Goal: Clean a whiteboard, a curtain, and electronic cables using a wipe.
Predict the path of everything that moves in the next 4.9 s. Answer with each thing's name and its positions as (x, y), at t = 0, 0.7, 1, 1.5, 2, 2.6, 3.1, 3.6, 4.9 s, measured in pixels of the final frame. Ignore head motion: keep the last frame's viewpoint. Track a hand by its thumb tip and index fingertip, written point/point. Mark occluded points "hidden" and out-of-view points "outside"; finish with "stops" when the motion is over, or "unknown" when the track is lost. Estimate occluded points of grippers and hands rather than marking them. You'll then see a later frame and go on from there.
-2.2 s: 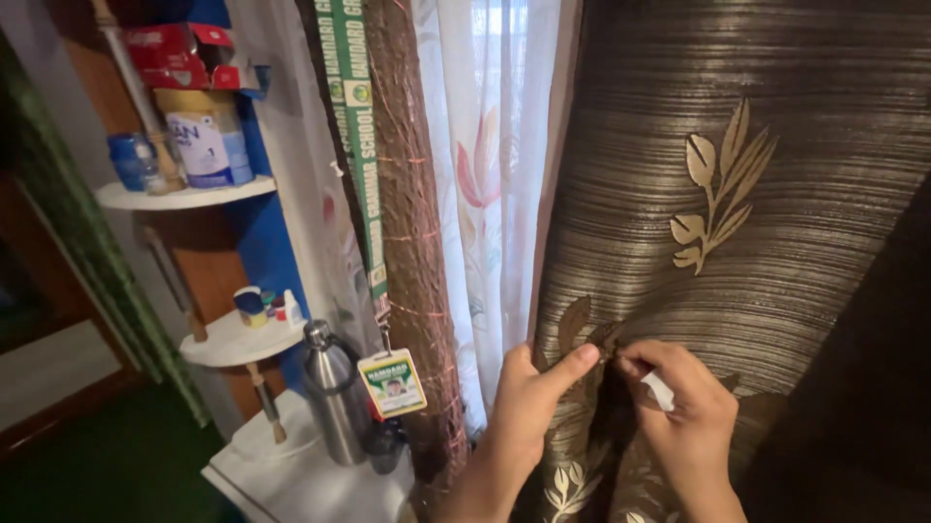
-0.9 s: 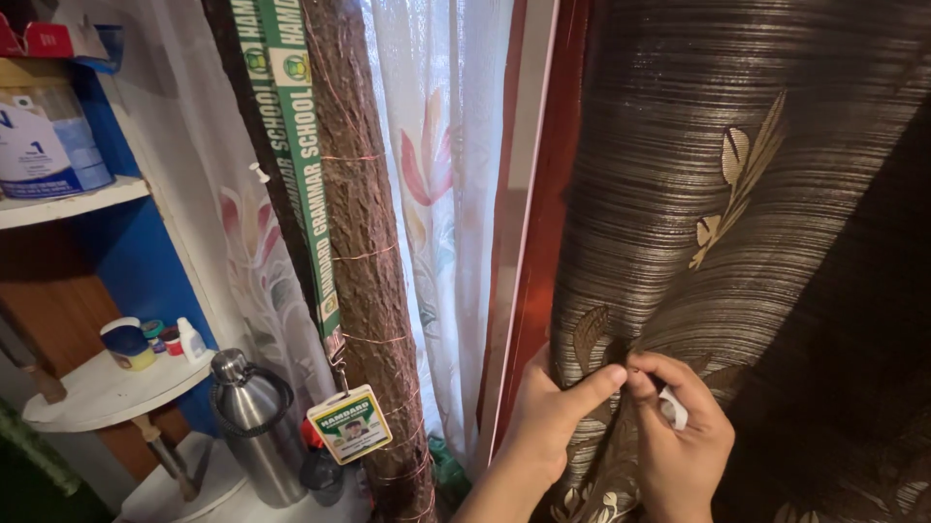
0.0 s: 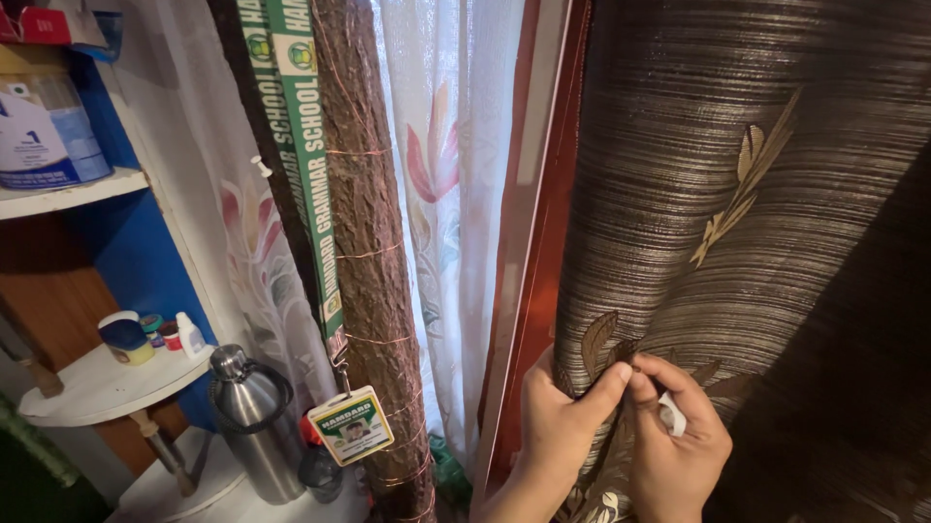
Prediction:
white wipe: (672, 415) (669, 412) (665, 414) (685, 437) (478, 519) outside hidden hidden hidden
brown leaf-patterned curtain: (723, 254) (710, 249) (703, 252) (666, 273) (515, 324) (515, 324) hidden hidden hidden
left hand: (621, 368)/(617, 350) (617, 362)/(612, 347) (614, 367)/(608, 349) (531, 360)/(493, 331) outside/(404, 522) outside unknown
right hand: (632, 376)/(641, 360) (627, 371)/(637, 355) (625, 376)/(634, 360) (639, 396)/(643, 378) (483, 492)/(454, 439) outside unknown

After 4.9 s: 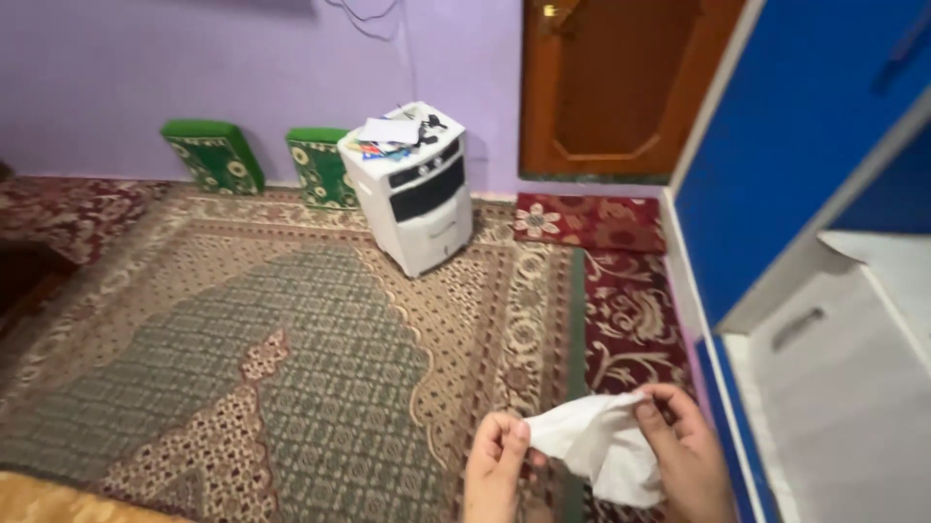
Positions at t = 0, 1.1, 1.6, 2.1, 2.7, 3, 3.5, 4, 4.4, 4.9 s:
white wipe: (604, 443) (417, 190) (455, 181) (456, 200) (443, 75) (414, 63) (428, 68) (416, 64) (411, 52) (402, 71)
flat black electronic device: (431, 139) (431, 139) (431, 139) (440, 156) (412, 17) (391, 19) (404, 13) (412, 23) outside (369, 17)
left hand: (518, 425)/(523, 437) (405, 206)/(405, 204) (410, 177)/(411, 175) (417, 168)/(419, 167) (411, 89)/(428, 89) (404, 75)/(421, 73) (403, 78)/(420, 74) (408, 85)/(422, 87) (394, 48)/(404, 53) (391, 69)/(408, 72)
right hand: (644, 405)/(634, 397) (417, 185)/(416, 180) (453, 178)/(454, 169) (457, 196)/(457, 190) (422, 86)/(420, 68) (418, 72)/(416, 50) (410, 87)/(418, 59) (409, 86)/(417, 61) (412, 52)/(416, 45) (402, 70)/(401, 66)

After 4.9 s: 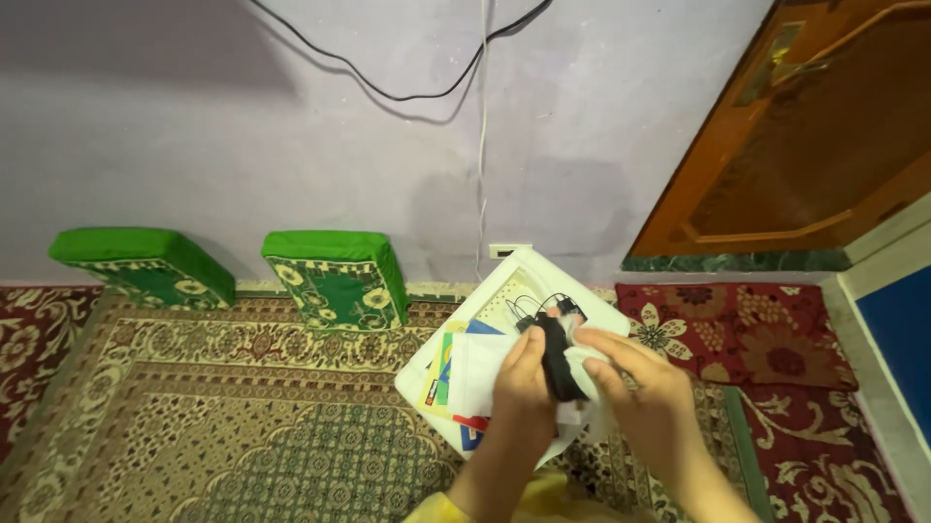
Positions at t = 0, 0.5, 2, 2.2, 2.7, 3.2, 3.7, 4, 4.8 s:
white wipe: (586, 375) (543, 344) (624, 384) (645, 338) (647, 386) (687, 484) (694, 431) (680, 346) (683, 323)
flat black electronic device: (559, 360) (537, 391) (676, 345) (703, 374) (738, 449) (750, 459) (752, 407) (784, 388) (788, 353)
left hand: (533, 329)/(563, 313) (514, 345)/(548, 336) (584, 353)/(602, 322) (594, 360)/(612, 335) (610, 406)/(622, 369) (624, 440)/(630, 393) (640, 411)/(631, 372) (643, 380)/(645, 349) (640, 362)/(656, 324)
right hand: (586, 375)/(576, 351) (547, 411)/(541, 357) (671, 451)/(628, 388) (670, 394)/(642, 339) (705, 448)/(665, 411) (730, 482)/(714, 486) (721, 424)/(712, 431) (701, 361)/(691, 362) (704, 340)/(698, 335)

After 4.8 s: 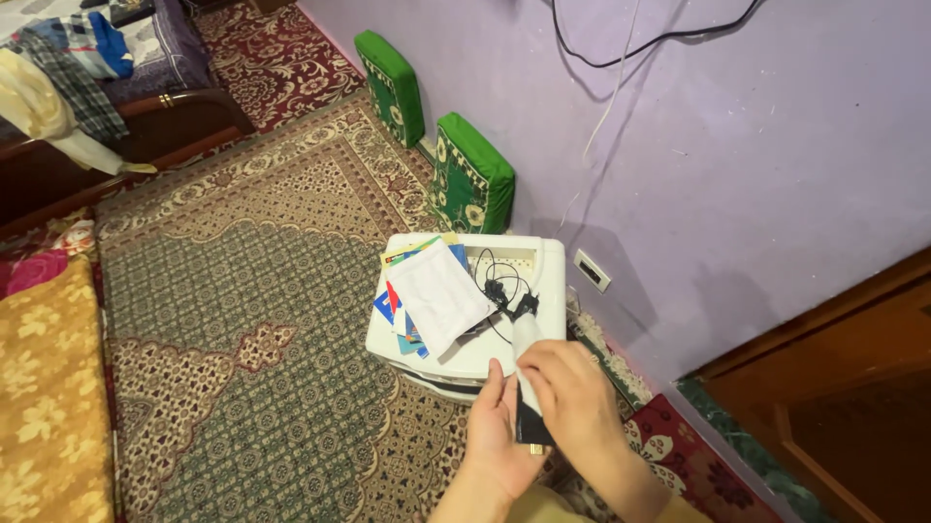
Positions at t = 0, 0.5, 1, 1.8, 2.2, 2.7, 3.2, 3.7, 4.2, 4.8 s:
white wipe: (528, 353) (513, 371) (531, 373) (584, 401) (567, 405) (565, 426) (546, 438) (546, 414) (564, 428) (549, 381)
flat black electronic device: (531, 417) (516, 435) (533, 424) (531, 406) (514, 390) (507, 391) (500, 395) (504, 396) (516, 387) (525, 391)
left hand: (492, 365)/(539, 361) (466, 365)/(538, 353) (529, 388)/(543, 366) (534, 393)/(545, 395) (495, 369)/(521, 365) (472, 365)/(507, 345) (479, 378)/(488, 366) (473, 378)/(485, 364) (483, 370)/(491, 359) (519, 373)/(557, 378)
right hand: (530, 382)/(527, 372) (531, 396)/(520, 383) (538, 362)/(534, 350) (568, 359)/(560, 354) (555, 382)/(556, 366) (546, 407)/(548, 387) (539, 431)/(538, 418) (551, 427)/(547, 416) (559, 397)/(565, 384) (525, 411)/(553, 363)

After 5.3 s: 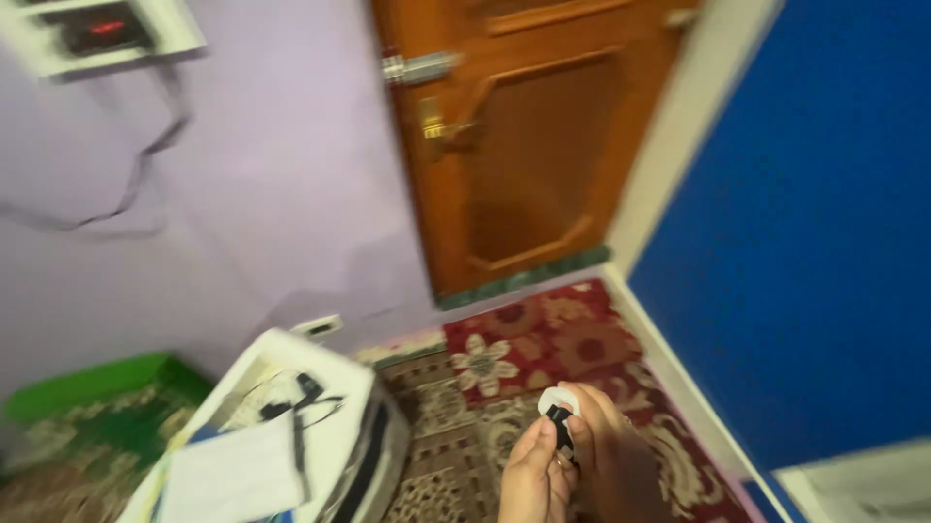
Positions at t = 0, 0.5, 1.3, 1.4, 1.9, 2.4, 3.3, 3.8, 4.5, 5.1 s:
white wipe: (557, 400) outside outside outside outside outside outside outside outside (560, 502)
flat black electronic device: (561, 431) outside outside outside outside outside outside outside hidden hidden
left hand: (545, 425)/(569, 410) outside outside outside outside outside outside outside outside outside
right hand: (578, 419)/(576, 388) outside outside outside outside outside outside outside outside (554, 496)/(537, 493)

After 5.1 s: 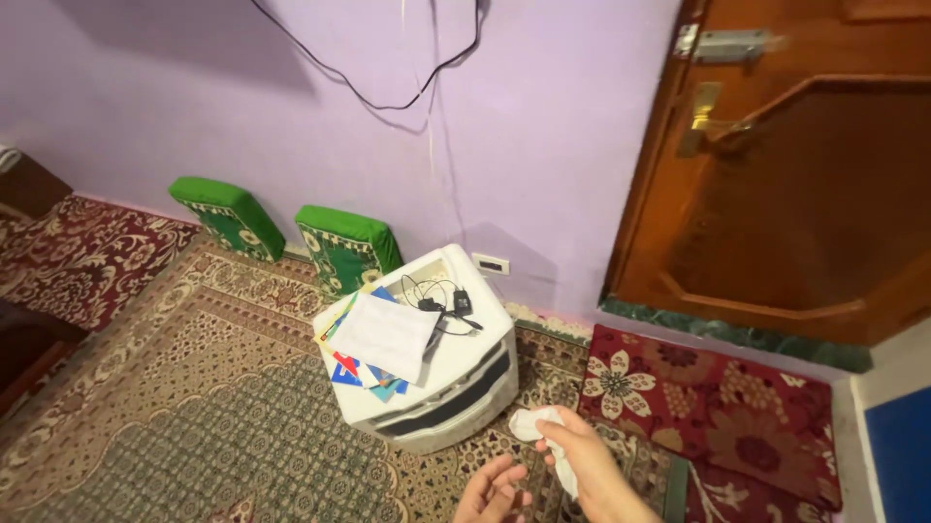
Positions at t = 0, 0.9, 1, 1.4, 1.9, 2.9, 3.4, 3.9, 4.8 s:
white wipe: (545, 433) (493, 323) (497, 327) (534, 322) (556, 376) (591, 446) (548, 374) (517, 366) (522, 387)
black charger with thin cable: (461, 302) (473, 302) (477, 306) (507, 290) (514, 328) (532, 446) (473, 392) (451, 385) (462, 401)
left hand: (507, 485)/(506, 459) (435, 374)/(445, 366) (436, 377)/(445, 370) (452, 363)/(462, 359) (497, 325)/(518, 324) (514, 356)/(547, 357) (494, 371)/(519, 379) (490, 394)/(509, 384) (498, 425)/(527, 400)
right hand: (543, 423)/(532, 416) (476, 325)/(501, 318) (481, 328)/(508, 322) (512, 317)/(531, 314) (542, 365)/(545, 362) (564, 457)/(597, 449) (525, 379)/(548, 370) (511, 386)/(516, 370) (541, 431)/(526, 401)

